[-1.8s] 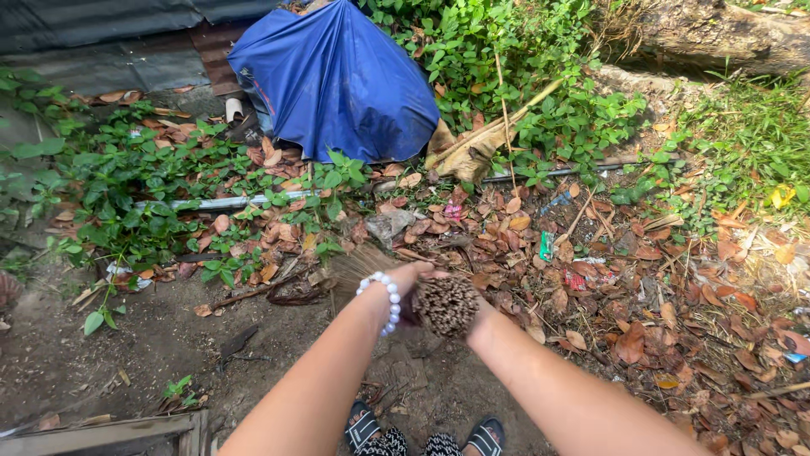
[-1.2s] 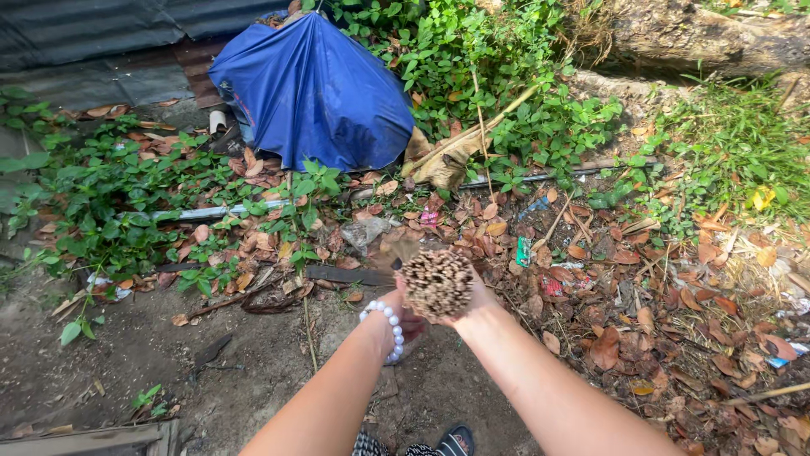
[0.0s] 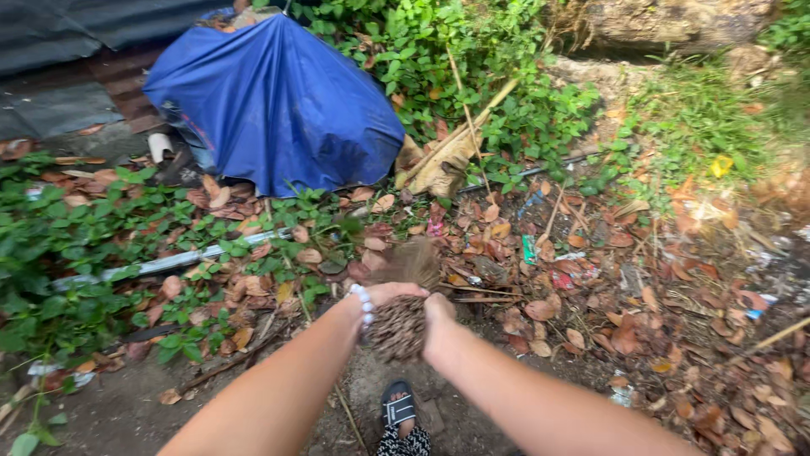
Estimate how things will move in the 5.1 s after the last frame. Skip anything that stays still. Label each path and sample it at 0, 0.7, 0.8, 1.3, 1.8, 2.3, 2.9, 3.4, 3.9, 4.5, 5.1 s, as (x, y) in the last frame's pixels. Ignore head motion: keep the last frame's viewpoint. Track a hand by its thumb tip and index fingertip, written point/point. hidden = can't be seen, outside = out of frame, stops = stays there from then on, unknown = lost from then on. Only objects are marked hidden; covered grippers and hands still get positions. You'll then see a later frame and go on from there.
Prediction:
stick broom with black band: (402, 301) (382, 298) (386, 292) (416, 293) (434, 254) (466, 299) (411, 319) (453, 281) (502, 313) (485, 305) (416, 308)
pink wrapper: (435, 227) (408, 247) (415, 245) (447, 233) (474, 238) stops
left hand: (426, 286)/(430, 302) (392, 280)/(403, 288) (390, 285)/(400, 299) (433, 275)/(444, 280) (430, 260)/(441, 270) (474, 297)/(481, 313) (424, 297)/(436, 308) (415, 268)/(431, 296) (487, 308)/(497, 331) (490, 292)/(494, 305) (435, 274)/(441, 288)
right hand: (416, 288)/(403, 296) (385, 274)/(374, 294) (380, 270)/(375, 285) (426, 273)/(414, 285) (424, 245)/(400, 259) (463, 273)/(451, 286) (424, 289)/(409, 306) (445, 286)/(453, 286) (480, 309)/(512, 321) (485, 294)/(471, 292) (424, 288)/(416, 290)

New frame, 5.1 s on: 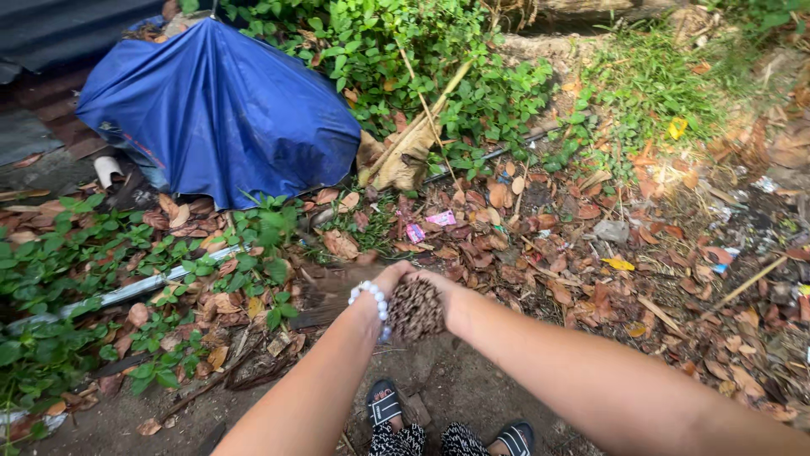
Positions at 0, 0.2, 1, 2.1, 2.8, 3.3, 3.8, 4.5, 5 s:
stick broom with black band: (399, 301) (405, 277) (490, 267) (509, 332) (503, 331) (507, 308) (525, 301) (594, 339) (590, 367)
left hand: (415, 265)/(422, 279) (402, 268)/(411, 279) (476, 265)/(478, 276) (540, 303)/(538, 319) (535, 324)/(511, 339) (534, 324)/(499, 311) (513, 301)/(516, 304) (584, 331)/(588, 343) (557, 321)/(555, 345)
right hand: (404, 280)/(397, 283) (399, 277)/(387, 280) (480, 268)/(467, 267) (548, 332)/(536, 322) (542, 334)/(525, 325) (522, 320)/(509, 317) (518, 307)/(505, 305) (578, 338)/(562, 340) (618, 360)/(604, 374)

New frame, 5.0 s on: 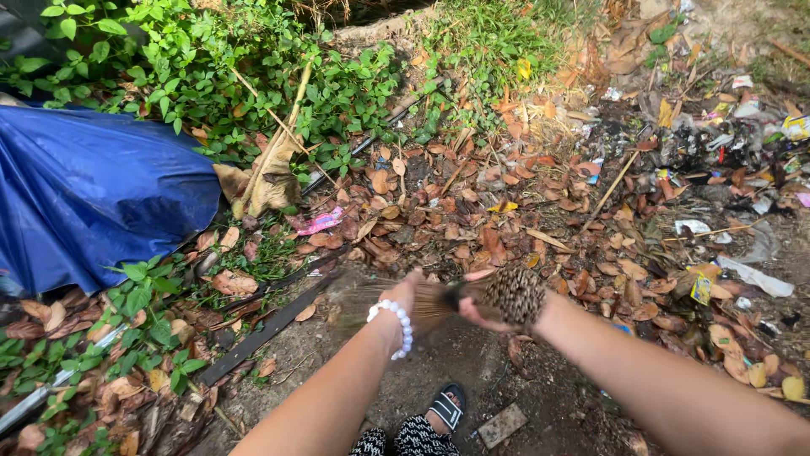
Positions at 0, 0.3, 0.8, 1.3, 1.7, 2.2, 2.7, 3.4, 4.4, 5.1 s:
stick broom with black band: (453, 298) (500, 262) (477, 281) (508, 261) (515, 290) (424, 228) (344, 252) (353, 234) (341, 219) (365, 231)
pink wrapper: (323, 220) (323, 220) (323, 220) (323, 220) (323, 220) (323, 220) (320, 199) (402, 161) (403, 139) (403, 139)
left hand: (415, 271)/(425, 291) (411, 300)/(410, 317) (435, 294)/(439, 303) (465, 266)/(467, 286) (485, 270)/(492, 293) (407, 201)/(433, 220) (354, 236)/(360, 243) (368, 218)/(376, 227) (336, 224)/(348, 231) (373, 229)/(383, 242)
right hand: (471, 281)/(466, 298) (515, 262)/(513, 279) (488, 268)/(481, 278) (501, 275)/(496, 279) (518, 283)/(512, 293) (427, 218)/(412, 239) (337, 233)/(334, 243) (345, 212)/(337, 225) (322, 224)/(340, 212) (369, 230)/(365, 240)

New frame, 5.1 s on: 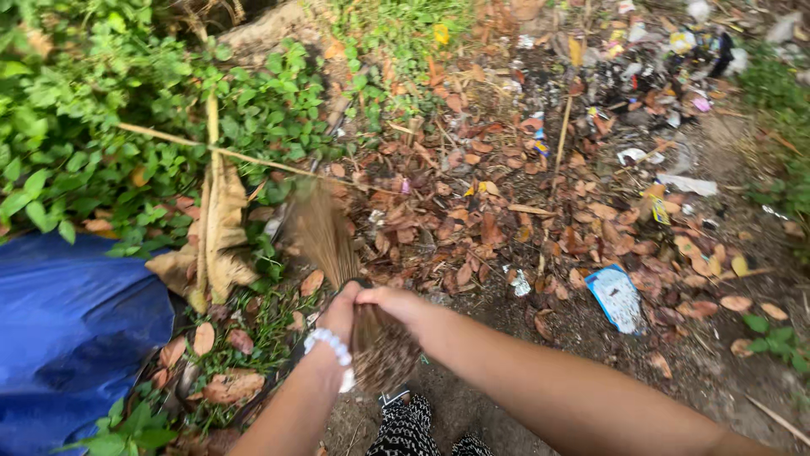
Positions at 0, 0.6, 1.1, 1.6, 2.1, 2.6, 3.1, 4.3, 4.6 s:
stick broom with black band: (354, 289) (470, 298) (508, 386) (566, 424) (547, 412) outside (671, 393) outside outside
left hand: (359, 280)/(375, 289) (476, 303)/(483, 308) (503, 356)/(509, 375) (560, 425)/(562, 441) (574, 423)/(554, 413) outside (697, 412)/(626, 387) outside outside
right hand: (364, 291)/(361, 302) (476, 311)/(467, 304) (515, 378)/(497, 378) (550, 440)/(554, 418) (572, 435)/(559, 413) outside (728, 449)/(683, 440) outside outside

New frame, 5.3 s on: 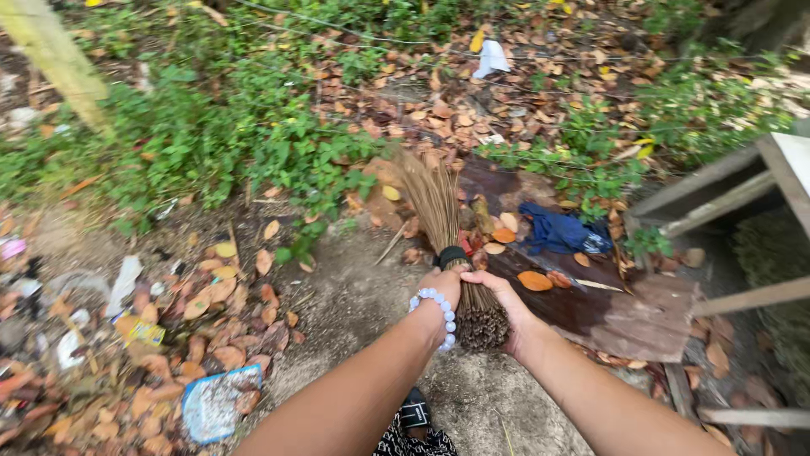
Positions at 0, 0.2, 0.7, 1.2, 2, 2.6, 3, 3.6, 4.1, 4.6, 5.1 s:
stick broom with black band: (452, 260) (463, 261) (464, 242) (494, 227) (518, 236) (539, 221) (525, 213) (485, 219) (450, 223) (377, 270) (353, 292)
red plastic packet: (464, 243) (459, 234) (429, 185) (404, 175) (360, 181) (379, 200) (379, 200) (379, 200) (317, 262) (298, 262) (279, 263)
left hand: (463, 266)/(457, 272) (476, 263)/(473, 282) (439, 255)/(437, 266) (492, 226)/(492, 249) (527, 236)/(534, 248) (543, 223)/(553, 244) (506, 228)/(504, 247) (463, 244)/(472, 255) (460, 222)/(476, 228) (400, 249)/(418, 259) (376, 265)/(389, 272)
right hand: (468, 274)/(449, 287) (490, 264)/(473, 278) (476, 234)/(467, 250) (514, 239)/(503, 256) (523, 238)/(511, 252) (565, 221)/(548, 237) (556, 202)/(545, 222) (500, 212)/(498, 229) (473, 222)/(467, 244) (413, 254)/(414, 270) (380, 262)/(384, 280)

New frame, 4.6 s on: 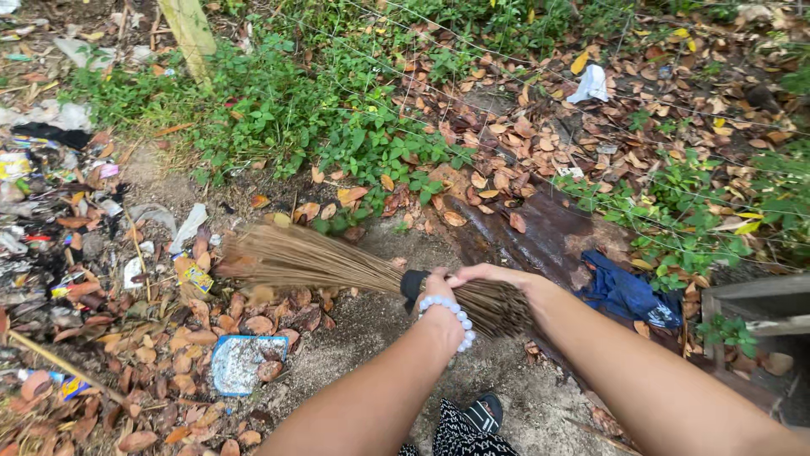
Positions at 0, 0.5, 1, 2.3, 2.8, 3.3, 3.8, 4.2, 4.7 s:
stick broom with black band: (413, 285) (382, 298) (460, 241) (376, 233) (382, 244) (292, 310) (329, 286) (237, 370) (239, 381)
red plastic packet: (336, 252) (318, 247) (302, 242) (302, 242) (302, 242) (228, 277) (181, 275) stops
left hand: (442, 270)/(457, 285) (411, 275)/(422, 286) (467, 233)/(473, 243) (384, 224)/(390, 243) (401, 247)/(407, 255) (309, 292)/(328, 295) (343, 282)/(356, 289) (272, 335)/(284, 340) (245, 365)/(258, 372)
right hand: (455, 281)/(451, 296) (420, 280)/(418, 300) (459, 236)/(448, 249) (392, 230)/(395, 249) (393, 268)/(394, 251) (310, 300)/(317, 311) (308, 313)/(322, 313) (265, 345)/(267, 369) (204, 409)/(194, 433)

